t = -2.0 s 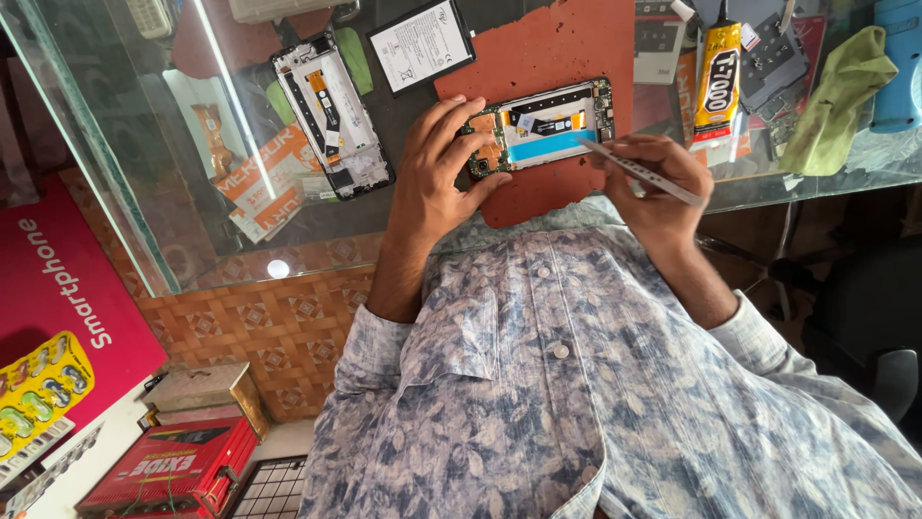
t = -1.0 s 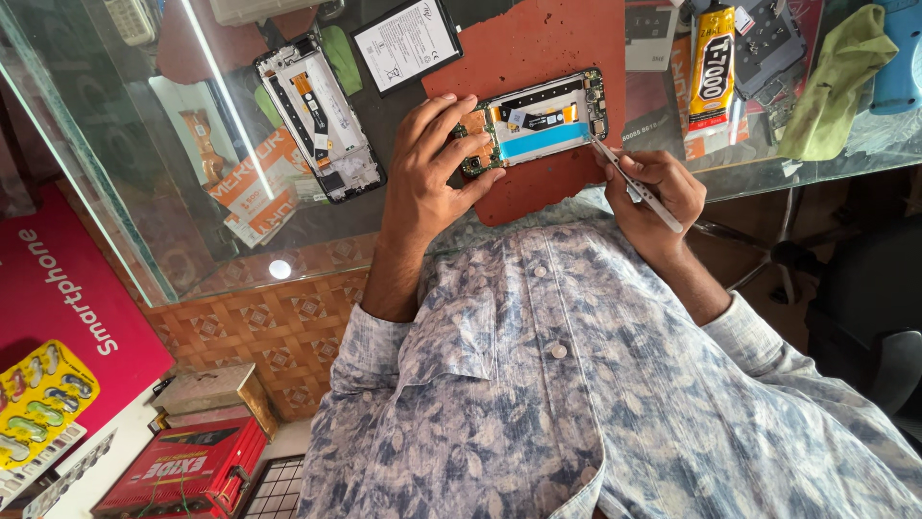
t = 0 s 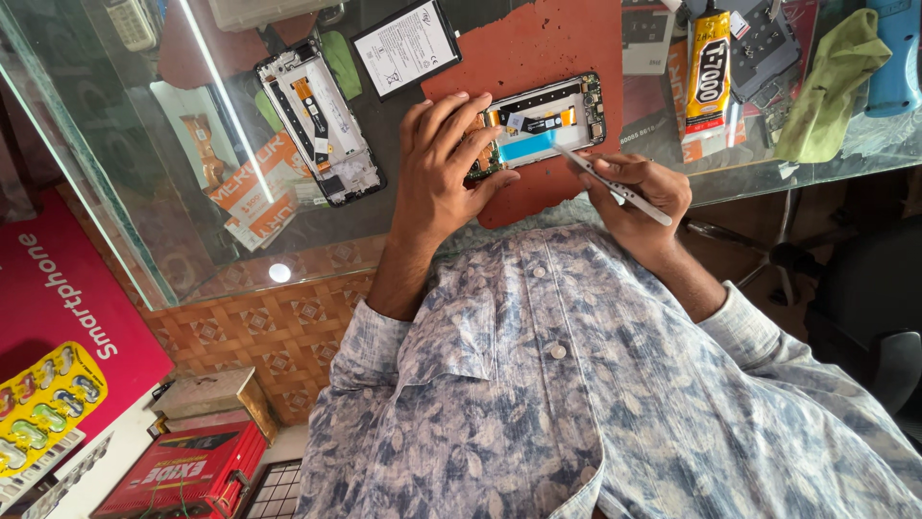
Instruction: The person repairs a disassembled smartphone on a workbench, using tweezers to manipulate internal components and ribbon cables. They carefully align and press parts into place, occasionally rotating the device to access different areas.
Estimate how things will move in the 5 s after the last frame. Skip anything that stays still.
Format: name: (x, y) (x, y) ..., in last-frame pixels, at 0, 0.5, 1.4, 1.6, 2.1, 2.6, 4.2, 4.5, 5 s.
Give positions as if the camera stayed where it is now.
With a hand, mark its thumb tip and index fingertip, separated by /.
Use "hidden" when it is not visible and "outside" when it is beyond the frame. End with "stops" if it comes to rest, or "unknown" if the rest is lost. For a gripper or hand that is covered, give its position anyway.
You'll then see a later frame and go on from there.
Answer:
metal tweezers: (617, 187) (706, 129) (650, 168) (651, 171) (648, 174) (640, 170) (660, 151) (677, 64) (671, 27)
blue film strip: (536, 144) (536, 144) (536, 144) (536, 144) (536, 144) (559, 134) hidden hidden hidden
left hand: (522, 181)/(494, 131) (520, 186)/(479, 106) (486, 153)/(487, 119) (486, 154)/(487, 119) (485, 155)/(487, 120) (556, 155)/(550, 131) outside (507, 127)/(478, 111) (502, 177)/(499, 156)
right hand: (585, 177)/(601, 172) (669, 108)/(699, 87) (617, 152)/(636, 155) (614, 153)/(633, 156) (614, 154)/(632, 160) (608, 151)/(625, 156) (632, 132)/(643, 134) (668, 63)/(663, 36) (643, 16)/outside

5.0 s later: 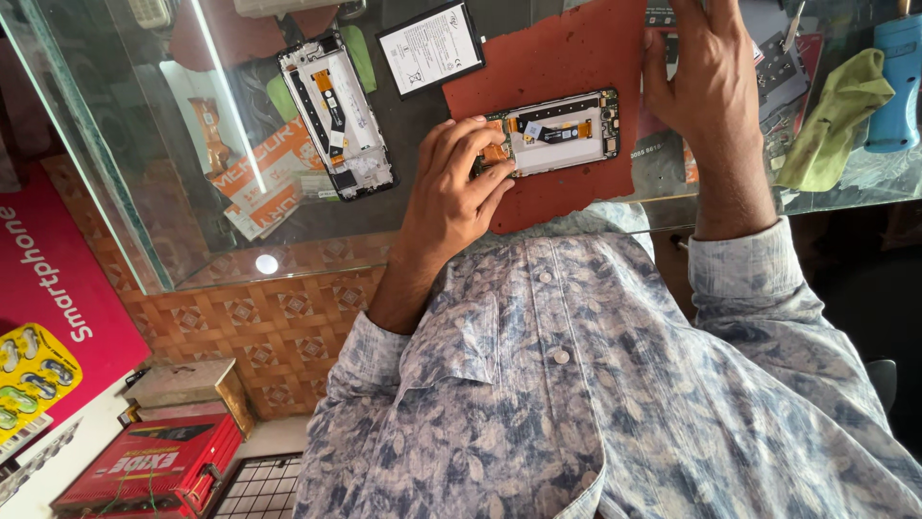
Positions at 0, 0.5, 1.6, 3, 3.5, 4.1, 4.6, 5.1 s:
metal tweezers: (686, 51) (683, 14) hidden hidden hidden (636, 148) (605, 140) (599, 137)
left hand: (509, 185)/(508, 164) (508, 184)/(511, 159) (517, 184)/(506, 140) (522, 183)/(515, 146) (524, 183)/(514, 139) (522, 179)/(521, 151) stops
right hand: (660, 38)/outside (654, 62)/(668, 30) (585, 160)/(565, 144) unknown

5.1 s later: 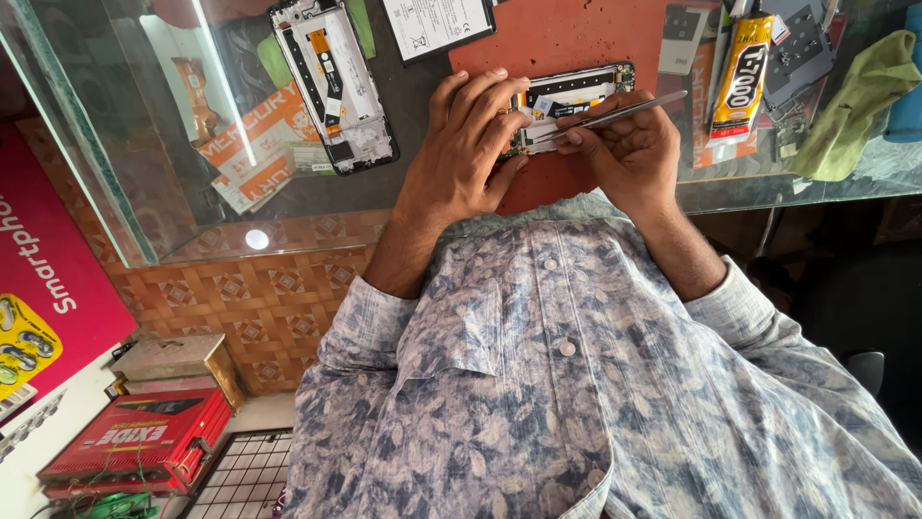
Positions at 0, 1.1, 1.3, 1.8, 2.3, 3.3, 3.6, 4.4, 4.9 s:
metal tweezers: (608, 117) (606, 114) (605, 112) (628, 121) (612, 133) (608, 130) stops
left hand: (527, 158)/(523, 124) (528, 160)/(522, 129) (528, 160)/(521, 130) (522, 150)/(523, 127) (512, 131)/(514, 124) (514, 139)/(519, 124) stops
right hand: (580, 130)/(599, 109) (577, 123)/(594, 108) (574, 122)/(591, 107) (599, 119)/(621, 112) (583, 138)/(604, 123) (577, 138)/(596, 120) stops

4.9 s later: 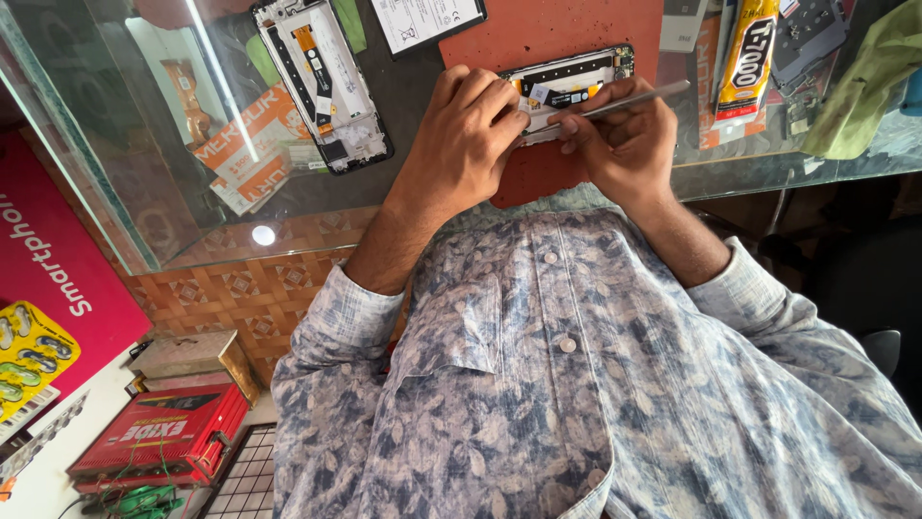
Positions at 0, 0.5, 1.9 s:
metal tweezers: (608, 108) (645, 109) hidden
phone battery with white label: (428, 17) (428, 17) outside
left hand: (505, 129)/(519, 120) (528, 123)/(513, 129) (462, 25)/outside
right hand: (573, 118)/(596, 105) (608, 109)/(635, 101) (668, 13)/outside

